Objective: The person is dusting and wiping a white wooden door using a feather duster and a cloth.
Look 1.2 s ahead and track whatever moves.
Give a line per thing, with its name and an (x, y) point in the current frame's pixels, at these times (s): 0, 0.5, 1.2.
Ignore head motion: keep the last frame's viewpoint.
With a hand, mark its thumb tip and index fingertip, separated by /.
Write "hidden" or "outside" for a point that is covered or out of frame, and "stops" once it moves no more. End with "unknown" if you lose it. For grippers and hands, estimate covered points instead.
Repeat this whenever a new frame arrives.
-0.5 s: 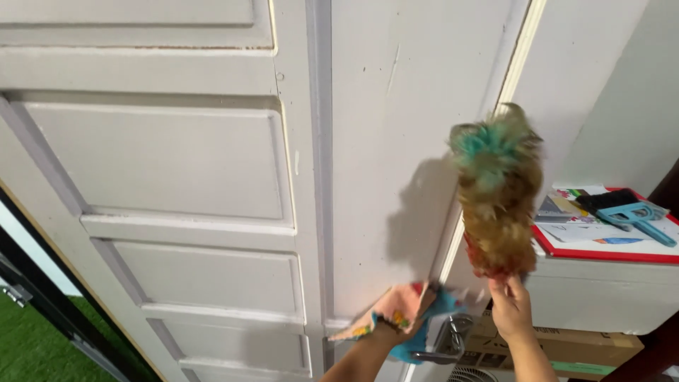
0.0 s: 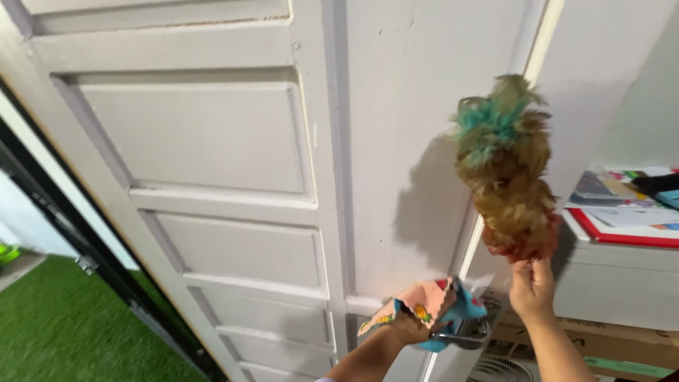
multicolored feather duster: (507, 173) (495, 184) (452, 204)
blue and peach patterned cloth: (430, 313) (343, 326) (330, 321)
left hand: (440, 334)/(452, 315) (366, 325)/(366, 308) (337, 324)/(335, 306)
right hand: (520, 262)/(522, 239) (511, 263)/(513, 245) (494, 282)/(499, 287)

